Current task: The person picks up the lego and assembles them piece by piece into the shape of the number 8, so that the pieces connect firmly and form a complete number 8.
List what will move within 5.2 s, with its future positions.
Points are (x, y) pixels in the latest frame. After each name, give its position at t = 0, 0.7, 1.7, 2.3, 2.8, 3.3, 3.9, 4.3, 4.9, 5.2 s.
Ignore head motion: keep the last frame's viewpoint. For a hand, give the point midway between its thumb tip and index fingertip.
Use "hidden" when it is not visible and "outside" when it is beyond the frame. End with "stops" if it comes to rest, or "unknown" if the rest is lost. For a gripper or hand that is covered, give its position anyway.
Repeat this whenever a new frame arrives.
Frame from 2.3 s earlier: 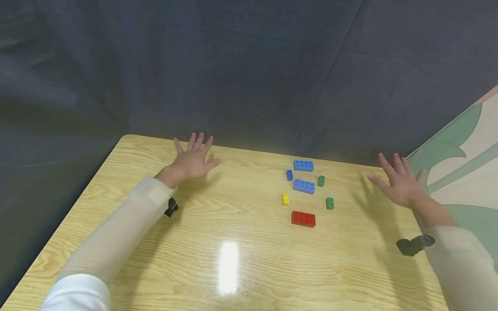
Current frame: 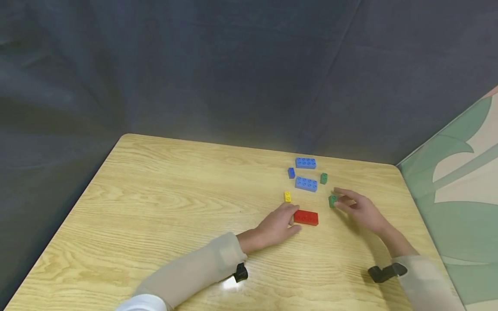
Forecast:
small green lego brick: (332, 201) (332, 200) (332, 208) (322, 214) (318, 216) stops
left hand: (305, 217) (305, 215) (306, 216) (306, 216) (306, 216) (306, 216) (306, 216) (304, 212) (301, 194) (297, 196)
right hand: (340, 197) (337, 200) (336, 209) (325, 215) (322, 217) stops

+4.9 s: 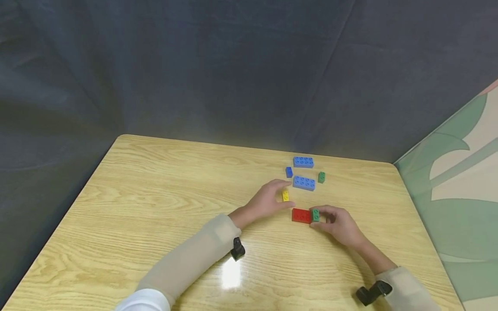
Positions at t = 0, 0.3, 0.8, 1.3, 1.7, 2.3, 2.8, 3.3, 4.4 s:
small yellow lego brick: (286, 196) (286, 196) (285, 197) (286, 195) (286, 194) (290, 196) (298, 204) (300, 213) (299, 213)
left hand: (299, 193) (295, 195) (294, 196) (294, 195) (295, 193) (299, 197) (308, 206) (311, 214) (309, 213)

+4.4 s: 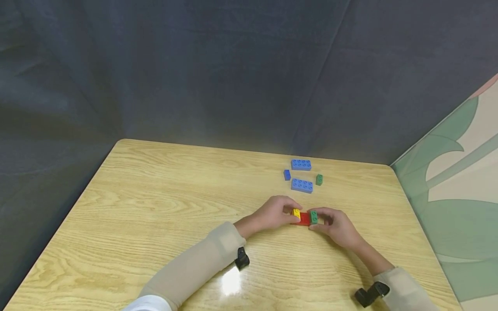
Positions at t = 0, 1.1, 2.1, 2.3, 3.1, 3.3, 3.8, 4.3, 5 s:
long light blue lego brick: (302, 186) (302, 186) (302, 186) (302, 186) (302, 186) (302, 186) (302, 186) (303, 186) (313, 187)
right hand: (315, 220) (315, 220) (319, 218) (323, 211) (319, 188) (318, 187) (314, 186) (315, 187) (325, 188)

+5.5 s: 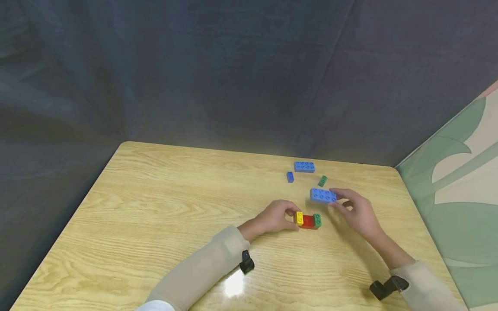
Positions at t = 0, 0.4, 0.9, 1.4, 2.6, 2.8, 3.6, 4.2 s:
long light blue lego brick: (323, 196) (320, 204) (313, 213) (311, 216) stops
left hand: (306, 221) (305, 221) (305, 221) (305, 222) (305, 223) (306, 222) (303, 213) (307, 184)
right hand: (336, 197) (333, 205) (325, 213) (323, 217) stops

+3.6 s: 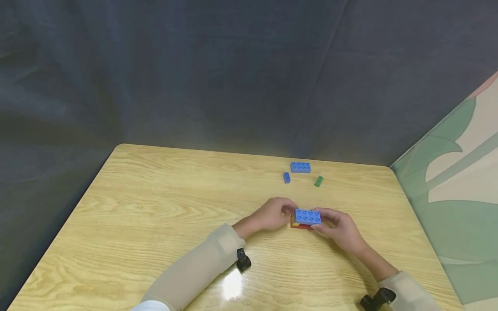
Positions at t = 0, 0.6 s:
left hand: (299, 213) (303, 184)

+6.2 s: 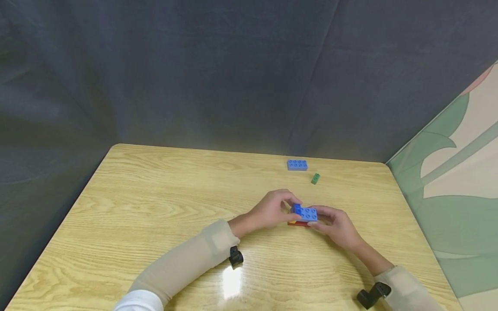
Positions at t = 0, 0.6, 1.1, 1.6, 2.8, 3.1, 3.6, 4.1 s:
right hand: (314, 217) (314, 217) (313, 217) (314, 216) (315, 215) (324, 197) (327, 177) (324, 175)

